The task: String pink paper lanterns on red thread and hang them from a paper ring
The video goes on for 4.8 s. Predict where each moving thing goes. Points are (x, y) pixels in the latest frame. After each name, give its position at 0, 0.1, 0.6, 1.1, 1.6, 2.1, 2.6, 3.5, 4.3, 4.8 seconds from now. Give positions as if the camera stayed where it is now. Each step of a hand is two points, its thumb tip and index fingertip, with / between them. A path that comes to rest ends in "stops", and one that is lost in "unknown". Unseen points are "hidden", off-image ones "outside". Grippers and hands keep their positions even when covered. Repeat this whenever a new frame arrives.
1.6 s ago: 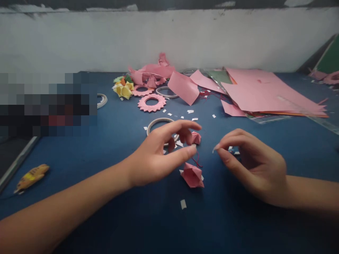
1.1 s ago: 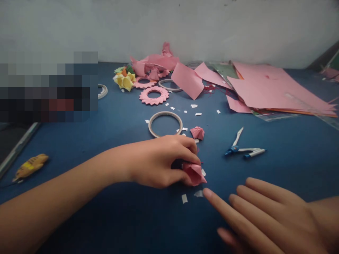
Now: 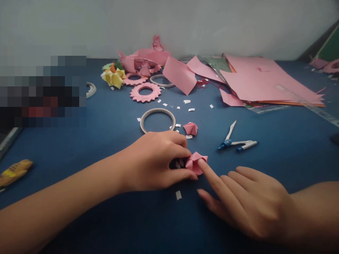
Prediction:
pink paper lantern piece with red thread loop: (196, 163) (197, 163) (198, 162) (204, 160) (198, 163) (197, 165) (199, 164) (199, 165) (192, 156) (193, 153)
left hand: (193, 173)/(190, 168) (194, 173)/(189, 168) (193, 171)/(194, 168) (198, 186)/(204, 177) (195, 187)/(196, 175) (190, 187)/(196, 172) (199, 190)/(196, 179) (193, 188)/(193, 180) (186, 173)/(191, 169) (184, 168)/(192, 158)
right hand: (202, 188)/(200, 165) (199, 189)/(200, 164) (199, 191)/(201, 168) (198, 197)/(203, 166) (198, 196)/(202, 166) (204, 195)/(203, 174) (201, 190)/(198, 169) (205, 181)/(199, 167) (200, 156)/(193, 151) (203, 153)/(198, 156)

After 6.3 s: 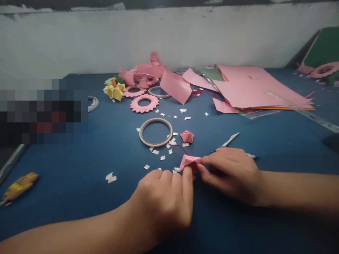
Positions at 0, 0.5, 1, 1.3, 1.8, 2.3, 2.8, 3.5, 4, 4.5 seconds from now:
pink paper lantern piece with red thread loop: (190, 164) (187, 164) (188, 154) (188, 154) (193, 156) (190, 157) (190, 156) (188, 161) (188, 159) (194, 161)
left hand: (186, 177)/(189, 170) (188, 174)/(188, 169) (197, 162)/(192, 171) (201, 163)/(197, 168) (204, 159)/(204, 172) (200, 156)/(194, 179) (200, 156)/(192, 179) (203, 168)/(191, 180) (207, 166)/(192, 177) (202, 159)/(202, 190)
right hand: (199, 165)/(197, 166) (198, 168)/(199, 171) (203, 165)/(195, 158) (203, 172)/(197, 165) (205, 169)/(203, 172) (203, 167)/(200, 171) (203, 166)/(202, 171) (201, 173)/(199, 176) (202, 172)/(201, 176) (201, 170)/(205, 176)

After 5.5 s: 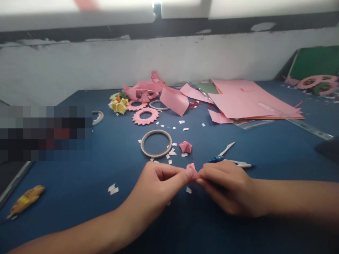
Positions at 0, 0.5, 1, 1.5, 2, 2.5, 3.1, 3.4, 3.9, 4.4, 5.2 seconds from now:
pink paper lantern piece with red thread loop: (192, 171) (191, 171) (188, 171) (185, 166) (183, 166) (186, 164) (185, 168) (189, 170) (190, 171) stops
left hand: (199, 176)/(202, 184) (198, 169)/(202, 181) (205, 173)/(200, 190) (198, 165)/(193, 182) (200, 170)/(188, 181) (195, 169)/(187, 179) (183, 177)/(182, 192) (188, 178)/(186, 186) (187, 181)/(184, 192) (187, 184)/(188, 187) (188, 185)/(187, 186)
right hand: (199, 181)/(202, 189) (200, 181)/(203, 189) (200, 179)/(207, 184) (197, 177)/(199, 178) (200, 178)/(196, 177) (202, 177)/(198, 178) (205, 188)/(191, 176) (205, 189)/(192, 178) (201, 190)/(192, 180) (200, 189)/(190, 179) (198, 190)/(190, 179)

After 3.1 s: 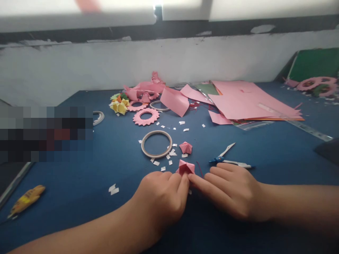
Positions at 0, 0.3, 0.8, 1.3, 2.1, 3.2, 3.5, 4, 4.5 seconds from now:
pink paper lantern piece with red thread loop: (186, 169) (189, 170) (190, 172) (189, 172) (189, 173) (189, 177) (189, 177) (190, 172) (190, 172)
left hand: (184, 178)/(182, 192) (188, 178)/(186, 187) (187, 181)/(185, 192) (187, 185)/(189, 188) (188, 185)/(187, 187) (190, 195)/(191, 187) (190, 195)/(191, 187) (191, 195)/(193, 182) (185, 186)/(190, 176)
right hand: (205, 189)/(191, 176) (205, 189)/(192, 179) (202, 191)/(192, 181) (201, 190)/(190, 180) (199, 191)/(190, 180) (201, 196)/(191, 184) (201, 197)/(192, 186) (198, 195)/(192, 184) (198, 196)/(191, 182)

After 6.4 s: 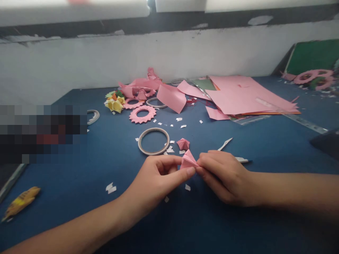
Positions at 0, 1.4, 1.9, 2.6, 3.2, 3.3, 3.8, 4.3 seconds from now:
pink paper lantern piece with red thread loop: (189, 161) (190, 166) (190, 163) (193, 170) (191, 166) (190, 165) (177, 159) (195, 177)
left hand: (196, 168)/(197, 171) (186, 161)/(169, 190) (202, 173)/(204, 172) (201, 176)/(202, 183) (197, 176)/(199, 191) (196, 174)/(201, 181) (182, 155)/(182, 167) (182, 175)/(189, 153)
right hand: (200, 169)/(204, 179) (203, 176)/(204, 186) (203, 173)/(205, 183) (202, 181)/(209, 192) (201, 178)/(205, 187) (201, 177)/(204, 186) (202, 172)/(202, 179) (203, 180)/(197, 182)

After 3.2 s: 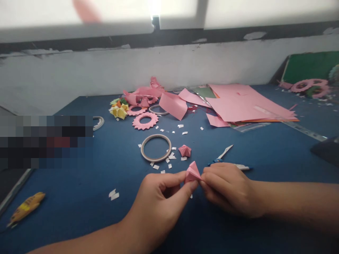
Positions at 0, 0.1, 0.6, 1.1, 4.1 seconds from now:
pink paper lantern piece with red thread loop: (193, 173) (192, 172) (180, 166) (197, 184) (195, 185)
left hand: (199, 183)/(201, 199) (198, 181)/(203, 188) (184, 162)/(184, 174) (184, 182)/(191, 160) (202, 165)/(200, 197)
right hand: (203, 185)/(207, 194) (203, 184)/(207, 194) (204, 180)/(204, 187) (205, 187)/(199, 189) unknown

